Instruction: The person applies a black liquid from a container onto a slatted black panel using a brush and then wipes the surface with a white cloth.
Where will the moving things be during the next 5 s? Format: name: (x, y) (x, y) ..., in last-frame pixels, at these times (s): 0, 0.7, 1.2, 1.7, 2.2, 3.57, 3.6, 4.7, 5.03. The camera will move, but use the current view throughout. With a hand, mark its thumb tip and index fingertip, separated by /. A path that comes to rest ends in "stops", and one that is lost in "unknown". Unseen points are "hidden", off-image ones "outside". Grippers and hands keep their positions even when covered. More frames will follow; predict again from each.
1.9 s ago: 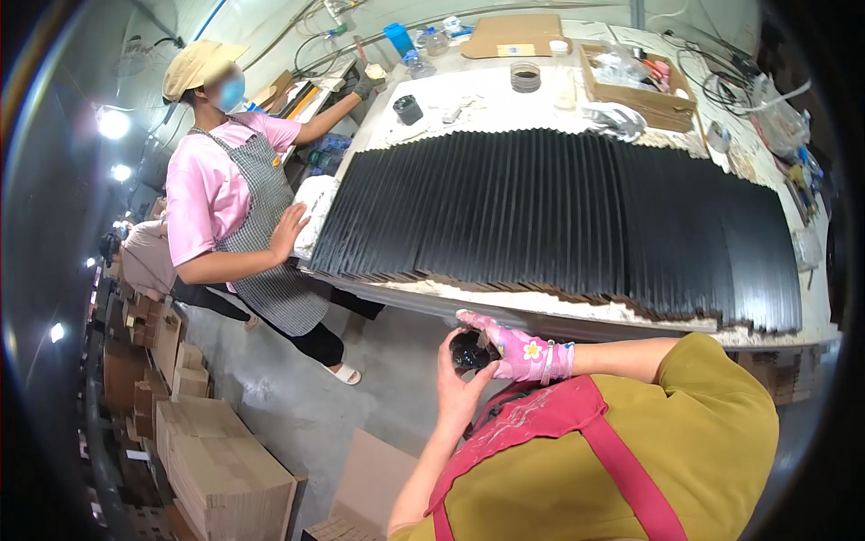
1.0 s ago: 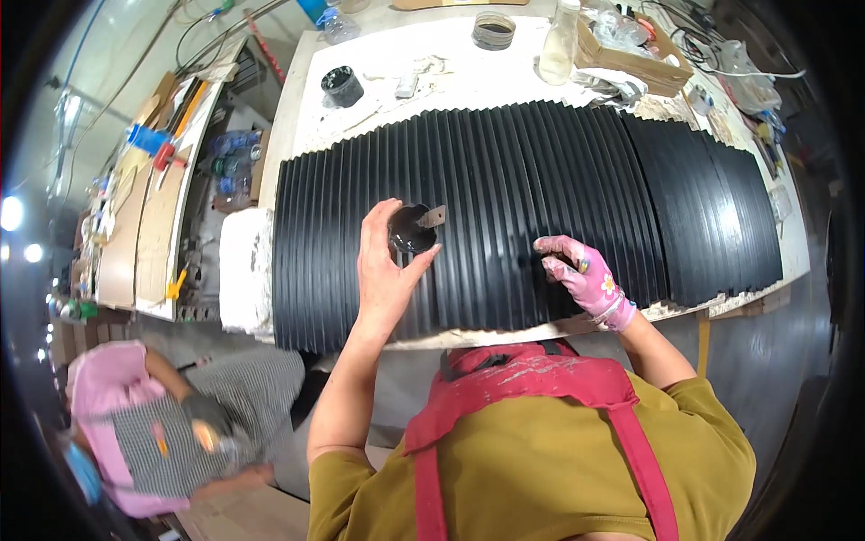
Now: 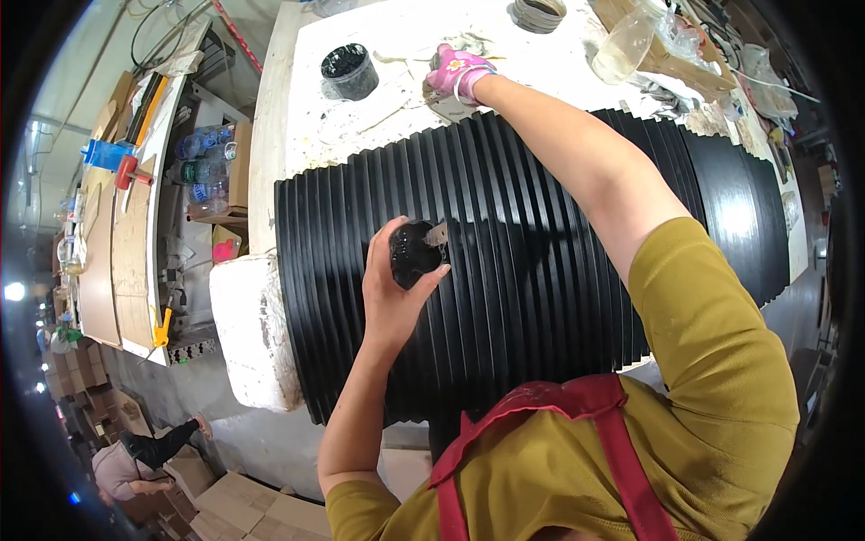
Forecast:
small black cup: (415, 253) (465, 126) (474, 116) (443, 60) stops
flat metal spatula: (434, 237) (491, 114) (496, 108) (456, 49) stops
black rectangular sanding block: (432, 85) (546, 63) (521, 59) (529, 61) (527, 63) (525, 62) (526, 62) (521, 66) (507, 58)
clear plastic jar lid: hidden hidden hidden hidden hidden (337, 55) (338, 55) (354, 60) (354, 60)
left hand: (434, 268)/(403, 220) (471, 154)/(437, 93) (474, 146)/(451, 88) (459, 75)/(417, 53) (318, 132)/(305, 136) (333, 56)/(332, 30) (340, 61)/(336, 39) (349, 45)/(316, 4) (241, 364)/(224, 349)
right hand: (426, 78)/(444, 58) (563, 62)/(547, 60) (538, 60)/(522, 57) (546, 63)/(532, 57) (545, 64)/(531, 59) (543, 63)/(529, 59) (542, 62)/(528, 59) (530, 65)/(519, 59) (523, 54)/(510, 48)

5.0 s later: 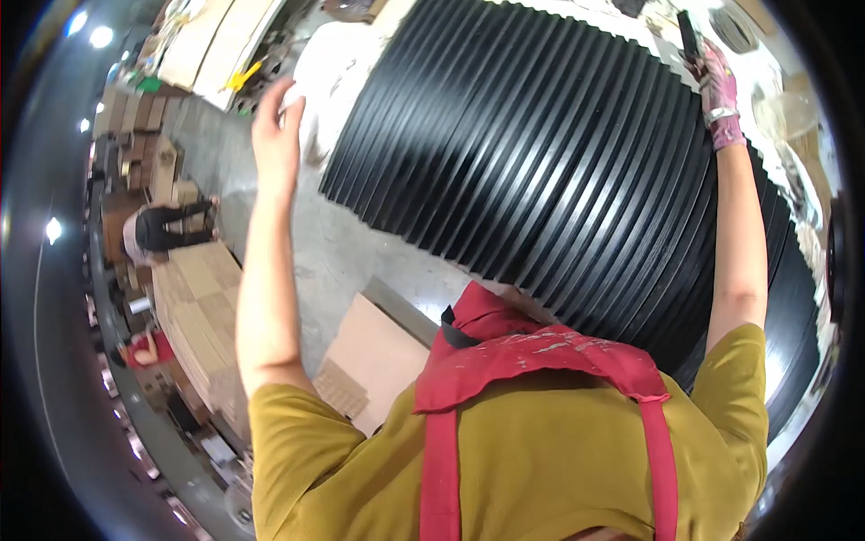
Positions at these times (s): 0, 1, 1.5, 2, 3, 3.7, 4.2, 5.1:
black rectangular sanding block: (688, 37) (768, 133) (809, 232) (789, 339) (763, 406) (712, 90) (675, 56) (680, 59)
left hand: (302, 95)/(296, 81) (355, 191)/(359, 193) (351, 202)/(348, 198) (422, 236)/(416, 229) (387, 205)/(384, 204) (402, 115)/(403, 101) outside outside
right hand: (703, 45)/(695, 35) (778, 151)/(768, 141) (811, 260)/(807, 242) (788, 357)/(789, 335) (752, 424)/(760, 407) (724, 107)/(725, 96) (683, 69)/(691, 53) outside

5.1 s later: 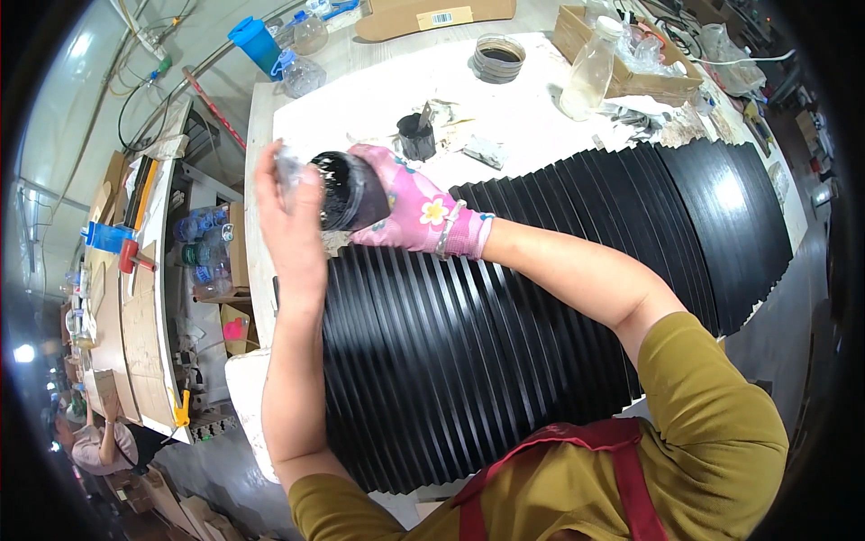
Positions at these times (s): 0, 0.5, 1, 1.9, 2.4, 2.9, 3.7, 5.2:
flat metal spatula: (424, 115) (424, 115) (424, 115) (411, 103) (429, 102) (436, 204) hidden (531, 517)
clear jar of black paste: (346, 191) (443, 242) (350, 231) (368, 181) (384, 165) (399, 233) (474, 406) (493, 486)
left hand: (320, 168)/(282, 144) (352, 204)/(305, 162) (392, 257)/(349, 223) (395, 199)/(351, 167) (409, 180)/(365, 152) (429, 261)/(376, 200) (518, 437)/(488, 453) (517, 510)/(478, 513)
right hand: (357, 243)/(353, 152) (453, 305)/(457, 182) (447, 116)/(446, 97) (408, 82)/(411, 78) (447, 79)/(448, 85) (439, 194)/(432, 179) (572, 435)/(569, 440) (563, 509)/(548, 510)

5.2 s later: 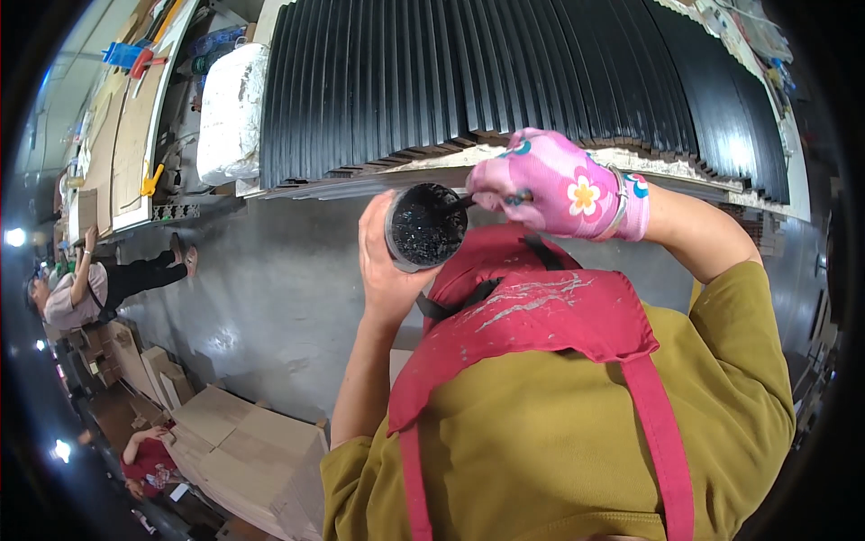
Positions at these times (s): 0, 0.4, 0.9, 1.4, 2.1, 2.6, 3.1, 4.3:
flat metal spatula: (456, 206) (461, 215) (467, 225) hidden hidden hidden hidden hidden
clear jar of black paste: (426, 227) (440, 237) (440, 236) (454, 231) (466, 238) (475, 232) (476, 240) (480, 240)
left hand: (446, 250)/(393, 197) (453, 261)/(409, 205) (453, 258)/(408, 205) (480, 253)/(430, 200) (481, 264)/(447, 202) (484, 251)/(454, 197) (494, 256)/(469, 210) (495, 261)/(466, 205)
right hand: (500, 207)/(480, 196) (480, 240)/(479, 229) (499, 236)/(487, 224) (501, 244)/(493, 234) (520, 259)/(520, 249) (513, 265)/(518, 263) (523, 241)/(521, 233) (531, 270)/(528, 260)

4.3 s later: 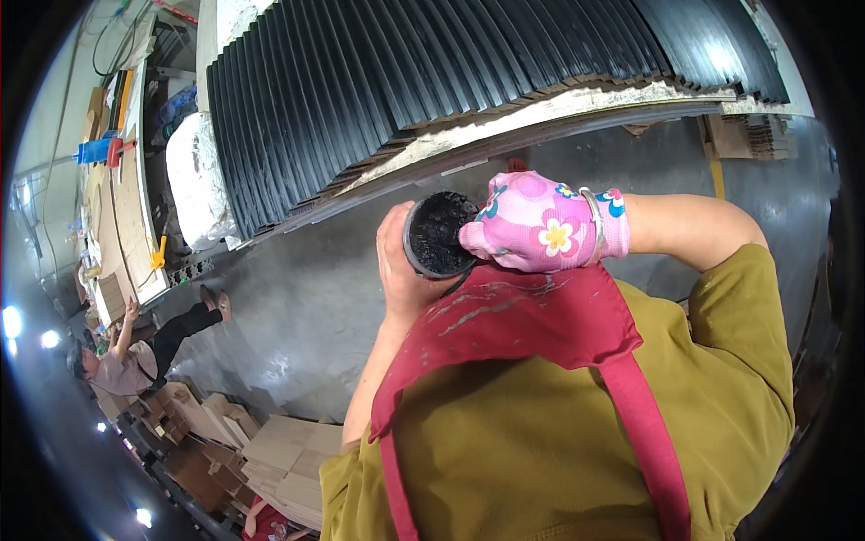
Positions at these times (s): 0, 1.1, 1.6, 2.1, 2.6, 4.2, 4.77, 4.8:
right hand: (492, 257)/(484, 249) (501, 240)/(481, 232) (490, 231)/(477, 219) (478, 197)/(483, 188) (489, 216)/(470, 208) (496, 218)/(472, 204) (476, 204)/(470, 201) (476, 204)/(470, 201)

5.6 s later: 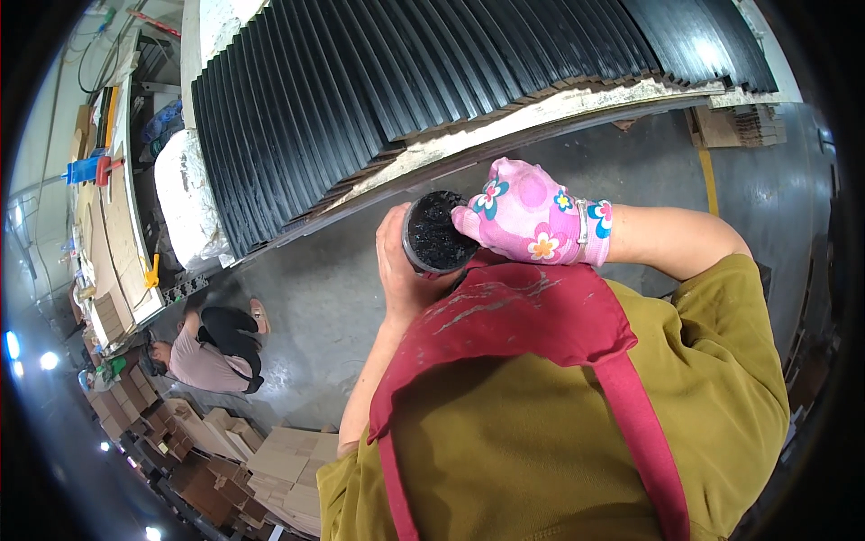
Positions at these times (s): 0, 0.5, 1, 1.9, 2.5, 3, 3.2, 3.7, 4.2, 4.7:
flat metal spatula: hidden hidden (451, 219) (459, 206) (433, 211) (328, 170) (311, 166) (309, 183) (299, 188) (287, 183)
clear jar of black paste: (441, 233) (443, 231) (437, 230) (441, 231) (419, 235) (399, 246) (412, 256) (420, 253) (417, 254) (411, 248)
left hand: (462, 249)/(410, 202) (462, 252)/(412, 201) (465, 248)/(404, 206) (455, 247)/(409, 201) (445, 250)/(374, 222) (436, 241)/(367, 254) (449, 248)/(378, 269) (458, 245)/(389, 271) (452, 243)/(384, 272) (447, 238)/(379, 262)
right hand: (486, 230)/(473, 219) (483, 226)/(472, 215) (462, 218)/(466, 215) (482, 192)/(479, 206) (460, 204)/(460, 208) (320, 140)/(330, 149) (304, 148)/(307, 142) (298, 168)/(293, 170) (286, 170)/(287, 178) (274, 156)/(272, 158)

